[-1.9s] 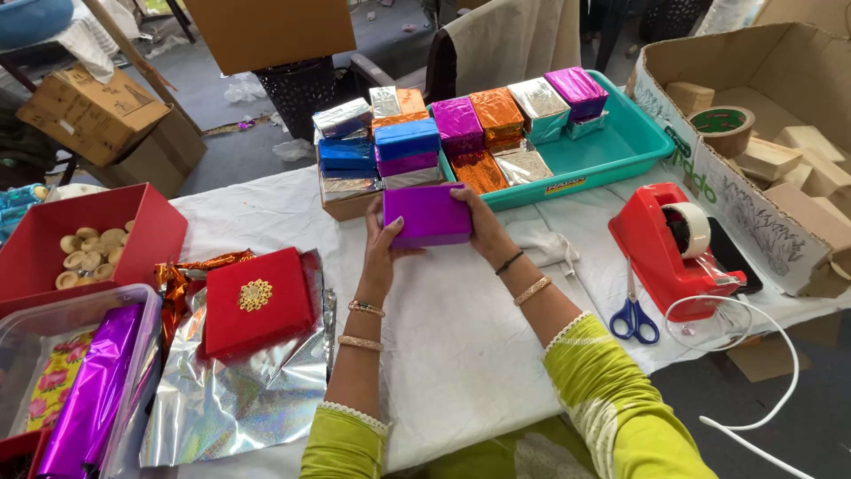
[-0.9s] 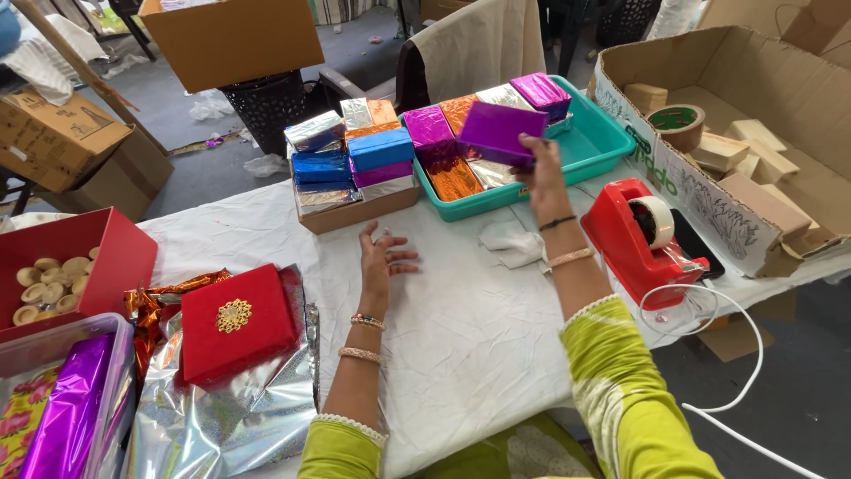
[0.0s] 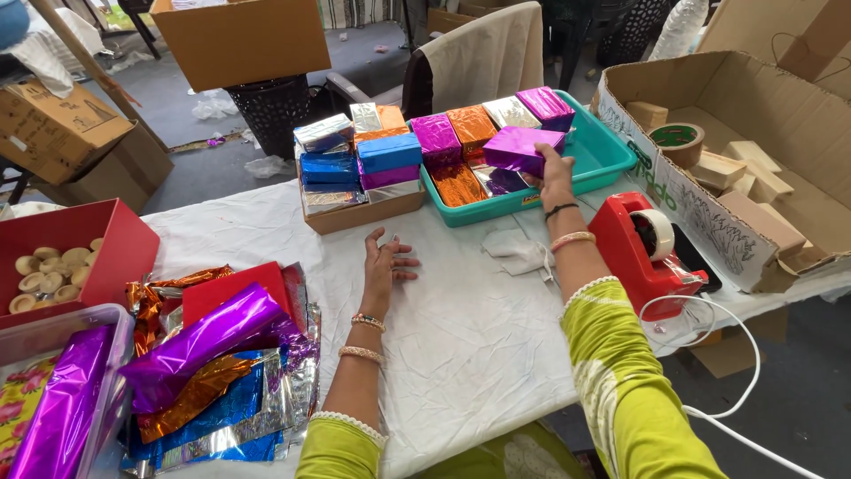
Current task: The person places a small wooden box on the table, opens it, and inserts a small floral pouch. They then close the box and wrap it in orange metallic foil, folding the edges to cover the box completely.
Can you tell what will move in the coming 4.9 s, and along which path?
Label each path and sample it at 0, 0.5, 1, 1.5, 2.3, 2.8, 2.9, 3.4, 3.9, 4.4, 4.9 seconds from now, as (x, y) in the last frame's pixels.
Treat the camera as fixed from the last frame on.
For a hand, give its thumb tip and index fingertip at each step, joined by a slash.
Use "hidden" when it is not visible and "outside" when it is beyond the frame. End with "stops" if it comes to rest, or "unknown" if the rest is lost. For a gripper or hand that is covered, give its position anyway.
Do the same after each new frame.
purple foil-wrapped box: (523, 150) (504, 157) (502, 157) (453, 109) (434, 113) stops
small hinged wooden box: (761, 221) (761, 221) (761, 221) (761, 221) (761, 221) (761, 221) (761, 221) (741, 180) (593, 126) (445, 264) (432, 274)
white wiping cloth: (515, 251) (515, 251) (515, 251) (515, 251) (515, 251) (515, 251) (515, 251) (515, 251) (515, 251) (515, 251) (475, 236)
left hand: (394, 239)/(385, 230) (394, 237)/(385, 227) (398, 238)/(391, 229) (406, 238)/(398, 230) (411, 246)/(408, 234) (412, 250)/(408, 240) (410, 251)/(407, 242) (408, 253)/(410, 246) (410, 247)/(411, 240) (418, 252)/(414, 228) (408, 276)/(402, 245)
right hand: (538, 139)/(553, 153) (538, 137)/(525, 153) (532, 139)/(525, 154) (480, 110)/(468, 117) (467, 115)/(485, 124) (693, 97)/(704, 105) (715, 127)/(741, 122) (714, 191)/(751, 173) (569, 101)/(599, 84) (440, 243)/(447, 224) (462, 231)/(465, 220)

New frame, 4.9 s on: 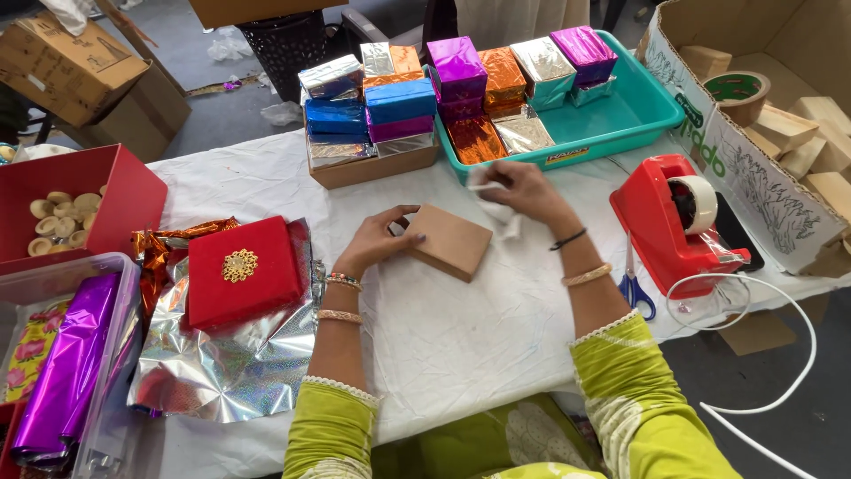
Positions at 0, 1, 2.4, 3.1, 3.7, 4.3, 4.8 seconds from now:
small hinged wooden box: (447, 241) (449, 238) (428, 224) (429, 229) (431, 227) (423, 221) (416, 227)
white wiping cloth: (495, 202) (438, 191) (498, 205) stops
left hand: (422, 240)/(418, 207) (435, 243)/(420, 189) (430, 265)/(410, 198) (422, 260)/(411, 204) (425, 263)/(413, 201) (399, 239)/(417, 202) (425, 247)/(410, 190)
right hand: (482, 195)/(486, 183) (450, 192)/(437, 197) (446, 255)/(425, 186) (447, 259)/(427, 196) (444, 260)/(426, 198) (444, 233)/(445, 204) (427, 258)/(420, 241)

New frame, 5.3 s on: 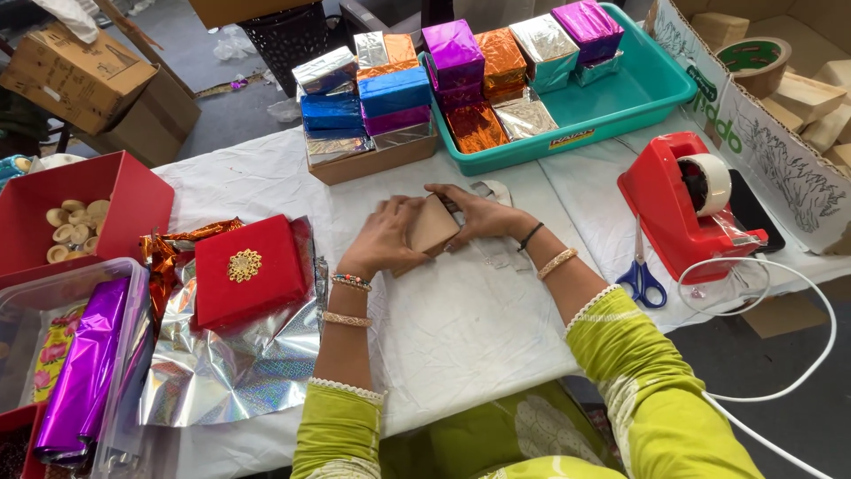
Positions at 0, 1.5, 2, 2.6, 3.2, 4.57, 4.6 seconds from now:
left hand: (427, 264)/(420, 201) (403, 212)/(378, 183) (416, 211)/(389, 171) (425, 217)/(399, 170) (425, 209)/(382, 164) (431, 220)/(411, 195) (430, 220)/(412, 195)
right hand: (448, 254)/(425, 184) (432, 208)/(432, 197) (435, 197)/(430, 200) (438, 198)/(431, 199) (444, 216)/(429, 195) (425, 237)/(425, 195) (425, 237)/(425, 195)

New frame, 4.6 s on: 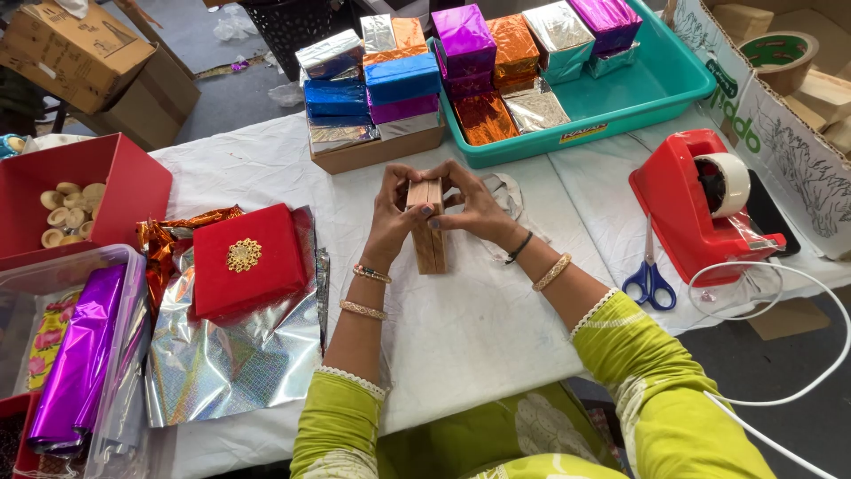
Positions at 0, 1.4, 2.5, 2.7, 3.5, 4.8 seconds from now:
small hinged wooden box: (427, 226) (416, 196) (438, 193) (434, 201) (417, 193) (418, 194)
white wiping cloth: (507, 200) (507, 200) (507, 200) (507, 200) (391, 225) (434, 219)
left hand: (434, 205)/(415, 180) (388, 191)/(373, 167) (408, 197)/(399, 167) (396, 180)/(391, 182) (381, 171)/(380, 176) (379, 174)/(377, 170)
right hand: (428, 223)/(429, 180) (440, 217)/(426, 162) (466, 153)/(475, 156) (463, 160)/(475, 158) (421, 220)/(404, 209) (470, 214)/(464, 206)

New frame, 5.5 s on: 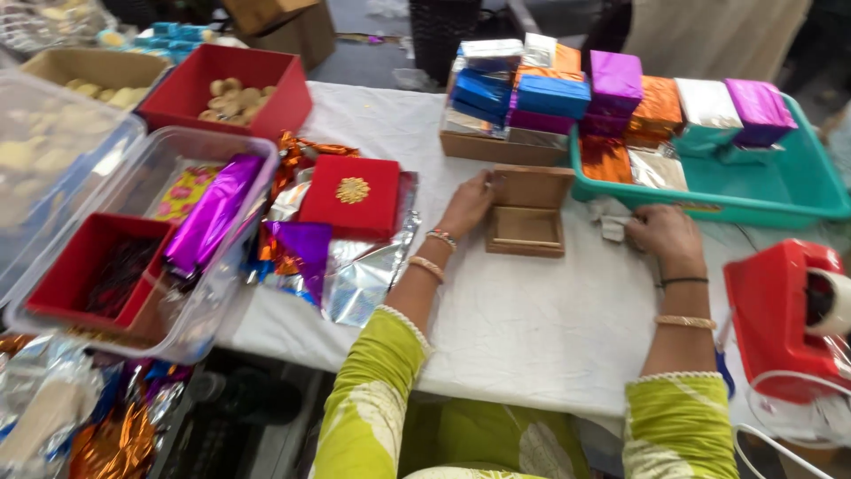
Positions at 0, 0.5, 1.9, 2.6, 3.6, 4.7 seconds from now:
white wiping cloth: (610, 218) (610, 225) (611, 223) (627, 234) stops
yellow floral pouch: (187, 192) (187, 192) (170, 139) (446, 192) (505, 192) (556, 239)
left hand: (496, 184)/(492, 178) (422, 189)/(408, 185) (149, 142)/(146, 144) (424, 145)/(435, 152) (526, 209)/(518, 216) (529, 242)/(528, 229)
right hand: (624, 225)/(626, 217) (606, 230)/(622, 225) (609, 221)/(625, 221) (513, 255)/(530, 212) (532, 220)/(529, 202) (572, 226)/(557, 220)

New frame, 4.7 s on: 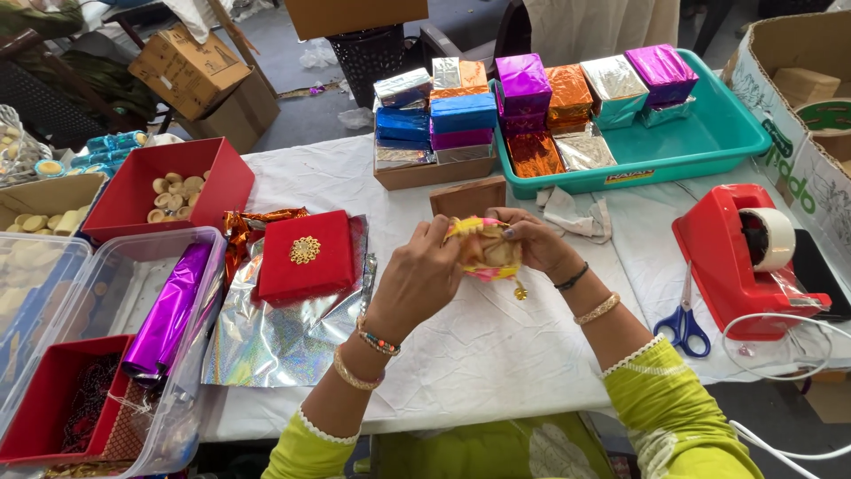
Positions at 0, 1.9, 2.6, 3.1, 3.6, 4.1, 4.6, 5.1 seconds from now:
yellow floral pouch: (481, 247) (465, 266) stops
black cord necklace: hidden hidden (3, 373) outside (8, 353) (81, 419) (89, 396) outside
left hand: (461, 256)/(456, 245) (58, 369)/(56, 379) outside outside outside (80, 396)/(84, 385) (94, 410)/(91, 389) outside
right hand: (503, 229)/(490, 227) (477, 237)/(471, 226) (474, 236)/(462, 233) stops

